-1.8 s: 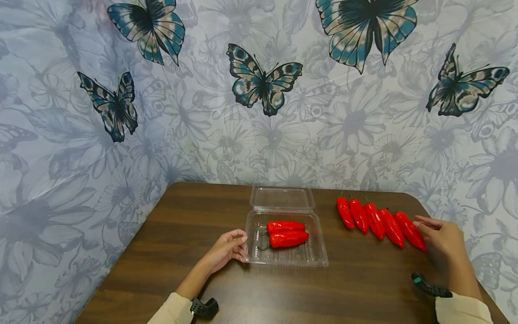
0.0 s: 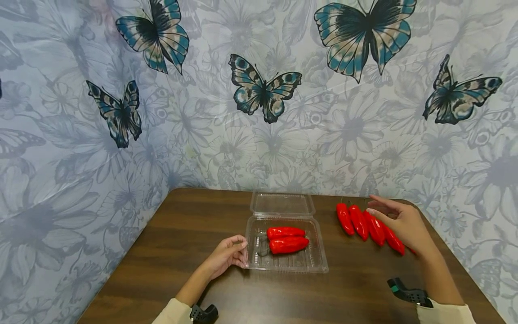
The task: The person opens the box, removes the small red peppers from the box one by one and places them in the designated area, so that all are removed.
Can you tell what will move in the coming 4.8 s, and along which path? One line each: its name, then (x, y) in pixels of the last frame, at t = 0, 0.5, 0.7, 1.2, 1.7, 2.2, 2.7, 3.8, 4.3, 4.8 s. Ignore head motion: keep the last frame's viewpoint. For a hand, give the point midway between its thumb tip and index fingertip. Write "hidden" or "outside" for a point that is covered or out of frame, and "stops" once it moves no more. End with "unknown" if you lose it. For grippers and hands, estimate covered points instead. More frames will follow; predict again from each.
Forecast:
right hand: (371, 206) (348, 213) (338, 219) (312, 232) (295, 241) (291, 246) (290, 249) (286, 256) (285, 253) (285, 250)

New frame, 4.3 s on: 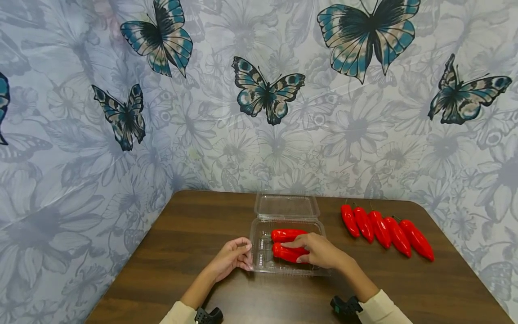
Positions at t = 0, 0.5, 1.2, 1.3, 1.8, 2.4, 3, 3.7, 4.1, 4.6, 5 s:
small red pepper: (291, 254) (291, 250) (297, 239) (298, 238) (301, 232) (311, 228) (330, 230) (350, 237) (357, 247) (358, 254) (357, 254)
right hand: (289, 256) (289, 253) (295, 241) (295, 240) (300, 234) (310, 230) (330, 232) (350, 239) (356, 247) (357, 252) (355, 253)

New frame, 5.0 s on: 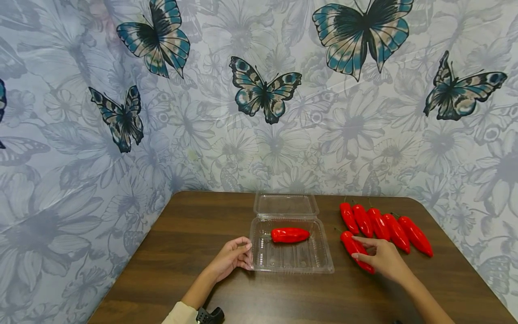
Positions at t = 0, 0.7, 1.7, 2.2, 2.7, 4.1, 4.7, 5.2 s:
small red pepper: (356, 251) (356, 249) (353, 255) (354, 259) (357, 262) (358, 266) stops
right hand: (354, 250) (354, 248) (353, 256) (355, 259) (358, 260) (369, 256) (354, 238) (327, 238)

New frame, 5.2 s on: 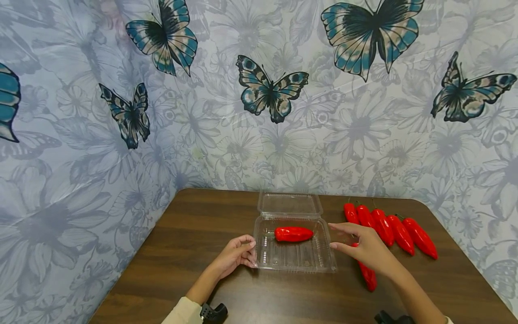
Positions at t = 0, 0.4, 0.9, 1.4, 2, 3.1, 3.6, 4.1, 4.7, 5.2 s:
small red pepper: (293, 235) (293, 235) (293, 235) (293, 235) (293, 235) (293, 241) (293, 244) (292, 247) (292, 245) (293, 243)
right hand: (332, 238) (312, 237) (298, 239) (292, 237) (291, 238) (292, 241) (292, 242) (290, 247) (288, 244) (288, 242)

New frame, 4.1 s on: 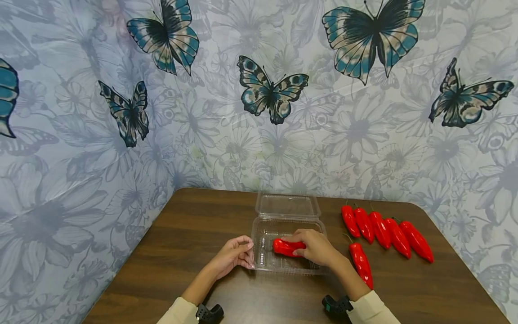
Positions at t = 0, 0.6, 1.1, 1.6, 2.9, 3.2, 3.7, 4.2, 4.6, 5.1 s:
small red pepper: (290, 248) (290, 246) (290, 244) (291, 240) (295, 231) (297, 228) (307, 223) (321, 223) (332, 227) (344, 235)
right hand: (288, 248) (286, 245) (286, 243) (286, 238) (292, 230) (294, 228) (304, 222) (320, 222) (331, 226) (343, 233)

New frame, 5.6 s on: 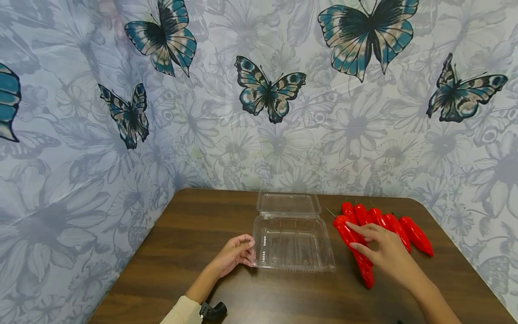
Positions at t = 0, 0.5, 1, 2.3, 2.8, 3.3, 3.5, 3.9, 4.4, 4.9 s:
small red pepper: (350, 238) (364, 248) (376, 255) (388, 267) (387, 270) stops
right hand: (351, 238) (363, 245) (375, 253) (388, 263) (387, 266) (384, 265) (384, 266) (386, 267) (388, 265) (389, 264)

